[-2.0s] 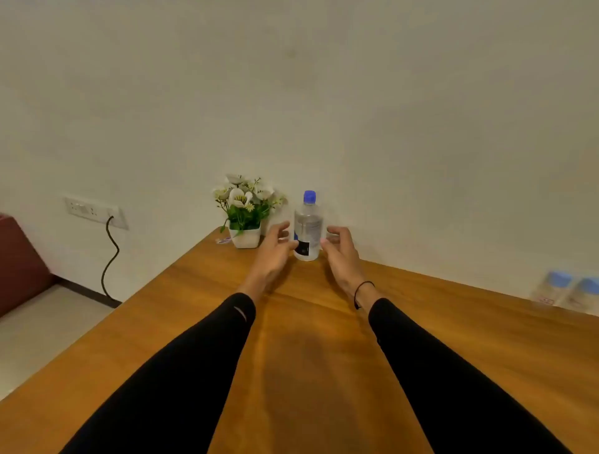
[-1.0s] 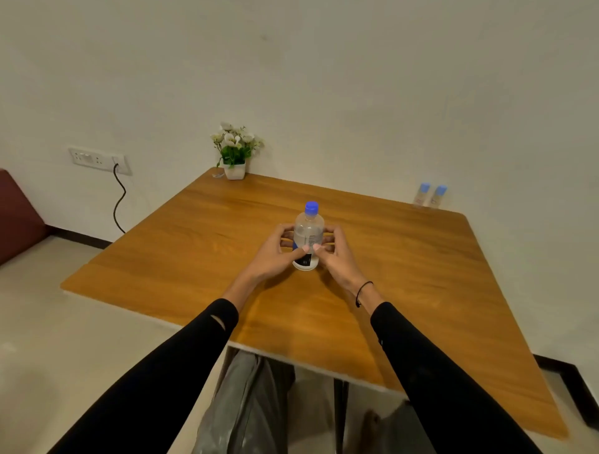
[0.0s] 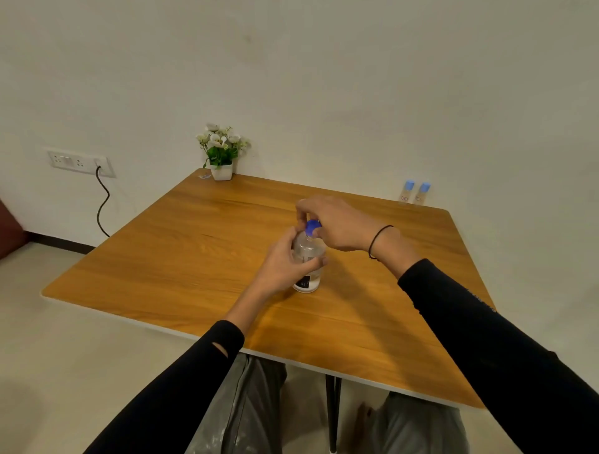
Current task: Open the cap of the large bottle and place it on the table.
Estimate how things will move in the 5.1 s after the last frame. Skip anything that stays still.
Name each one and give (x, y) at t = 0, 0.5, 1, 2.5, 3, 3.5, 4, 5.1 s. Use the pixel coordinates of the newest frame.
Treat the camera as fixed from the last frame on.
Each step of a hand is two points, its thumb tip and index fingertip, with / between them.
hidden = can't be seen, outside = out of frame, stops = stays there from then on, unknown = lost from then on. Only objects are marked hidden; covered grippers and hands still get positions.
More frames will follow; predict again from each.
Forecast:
right hand: (311, 233)/(303, 225) (304, 232)/(298, 219) (289, 232)/(303, 214) (291, 232)/(309, 216) (306, 230)/(305, 223) (315, 228)/(301, 226) (299, 239)/(298, 214) (316, 228)/(304, 223)

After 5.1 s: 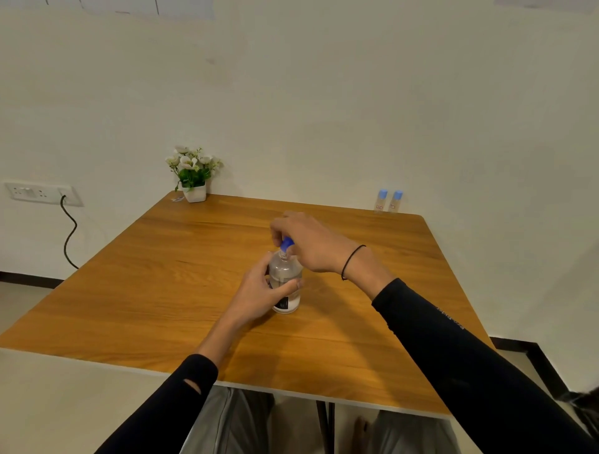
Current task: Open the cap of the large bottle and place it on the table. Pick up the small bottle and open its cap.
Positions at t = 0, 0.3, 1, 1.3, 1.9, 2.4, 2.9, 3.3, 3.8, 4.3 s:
dark blue bottle cap: (286, 243) (313, 224) (322, 278) stops
small clear bottle: (380, 204) (380, 204) (380, 204) (380, 204) (377, 203) (312, 204) (231, 269) (235, 272) stops
small light blue cap: (383, 194) (383, 194) (383, 194) (383, 194) (380, 192) (312, 189) (230, 257) stops
left hand: (304, 279)/(295, 259) (273, 271)/(272, 238) (269, 250)/(273, 243) (288, 217)/(292, 215) (322, 209)/(326, 207) (320, 202)/(322, 201) (243, 275)/(239, 265) (244, 214)/(246, 204) (403, 197)/(390, 191) (395, 207)/(389, 203)
right hand: (290, 247)/(277, 243) (308, 227)/(308, 223) (327, 254)/(344, 250) (382, 218)/(390, 220) (375, 200)/(382, 205) (305, 210)/(312, 205) (319, 240)/(324, 239) (331, 232)/(336, 233) (392, 214)/(400, 213) (396, 206)/(398, 206)

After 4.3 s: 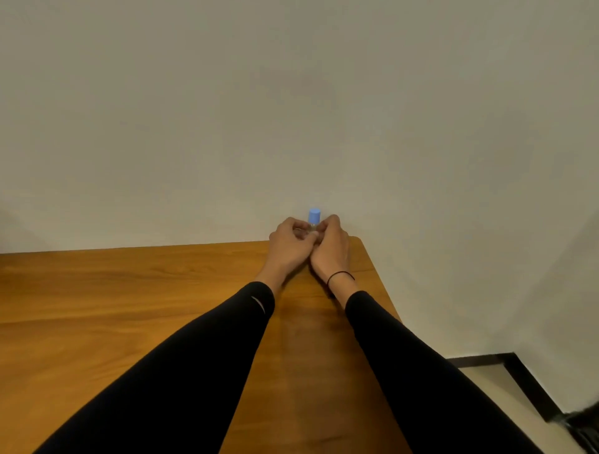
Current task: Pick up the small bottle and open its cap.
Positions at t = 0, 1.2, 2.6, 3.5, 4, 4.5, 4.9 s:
small clear bottle: (314, 233) outside outside outside outside outside outside
small light blue cap: (314, 217) outside outside outside outside outside outside
left hand: (316, 233)/(307, 227) outside outside outside outside outside outside
right hand: (316, 231)/(319, 231) outside outside outside outside outside outside

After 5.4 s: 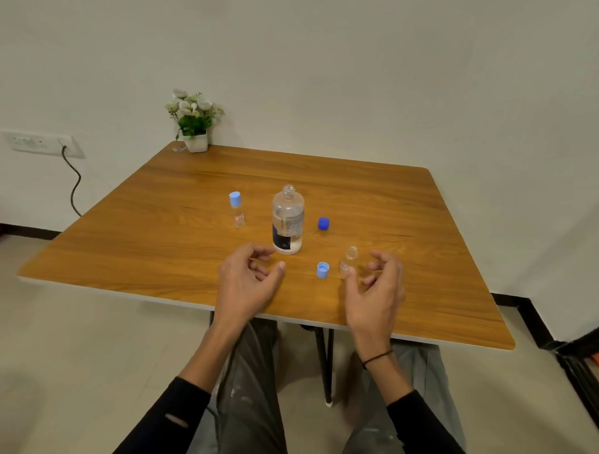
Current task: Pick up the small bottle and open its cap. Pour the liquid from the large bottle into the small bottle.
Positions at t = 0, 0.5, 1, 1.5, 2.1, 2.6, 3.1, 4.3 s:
small clear bottle: (238, 216) (238, 216) (253, 232) (271, 260) (285, 270) (297, 269) (299, 263) (275, 257)
small light blue cap: (235, 198) (235, 198) (253, 215) (279, 238) (299, 246) (309, 247) (323, 235) (371, 261)
left hand: (281, 263)/(272, 250) (243, 212)/(215, 194) (257, 230)/(253, 231) (281, 250)/(278, 245) (297, 264)/(293, 253) (309, 263)/(305, 252) (313, 263)/(304, 247) (285, 260)/(273, 243)
right hand: (351, 267)/(372, 251) (256, 240)/(261, 229) (247, 215)/(262, 208) (273, 253)/(252, 220) (282, 244)/(295, 236) (304, 251)/(301, 243) (321, 240)/(312, 233) (383, 221)/(393, 198)

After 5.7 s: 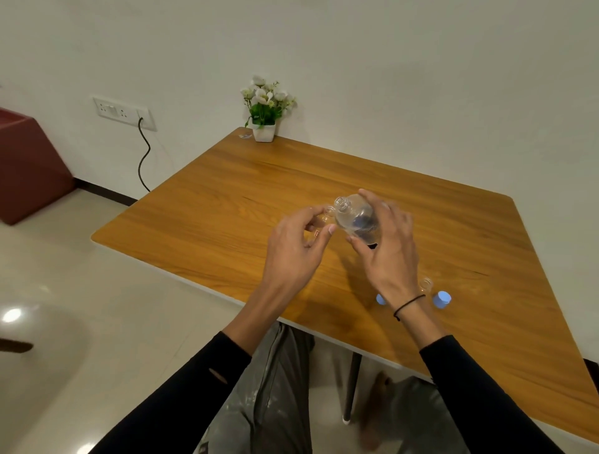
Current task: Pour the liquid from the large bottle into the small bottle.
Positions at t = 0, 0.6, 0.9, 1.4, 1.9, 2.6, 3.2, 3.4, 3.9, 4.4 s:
large clear bottle with dark label: (358, 219) (366, 218) (369, 216) (372, 214) stops
left hand: (330, 222)/(325, 203) (331, 228)/(326, 209) (332, 229)/(328, 210) (334, 230)/(331, 211) stops
right hand: (347, 236)/(365, 192) (360, 238)/(368, 190) (366, 233)/(370, 188) (372, 231)/(372, 186) (379, 230)/(373, 185) stops

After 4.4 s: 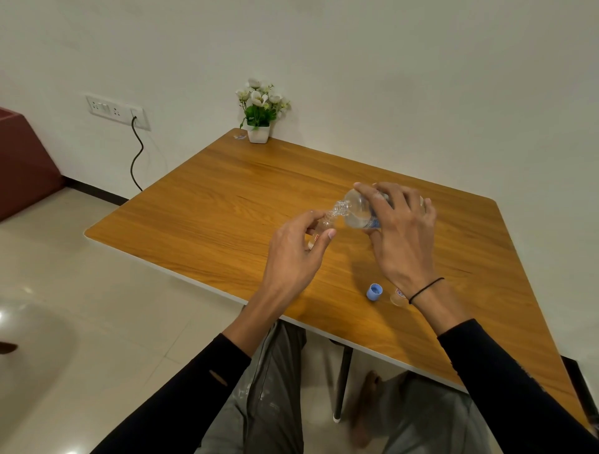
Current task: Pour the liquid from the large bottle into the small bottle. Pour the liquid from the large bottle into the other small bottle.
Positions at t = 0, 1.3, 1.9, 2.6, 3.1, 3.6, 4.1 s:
large clear bottle with dark label: (367, 209) (381, 204) (481, 229) (481, 280) (467, 287) (469, 283) (472, 277)
small clear bottle: (319, 227) (298, 232) stops
small clear bottle: (400, 297) (400, 297) (400, 297) (420, 267) (422, 280) stops
left hand: (331, 228)/(329, 210) (309, 245)/(295, 213) (423, 300)/(408, 264) (443, 272)/(445, 256) (441, 283)/(444, 264) stops
right hand: (369, 227)/(366, 182) (356, 213)/(391, 179) (458, 227)/(507, 205) (459, 292)/(494, 255) (455, 306)/(479, 260) (469, 302)/(482, 257) (472, 295)/(479, 252)

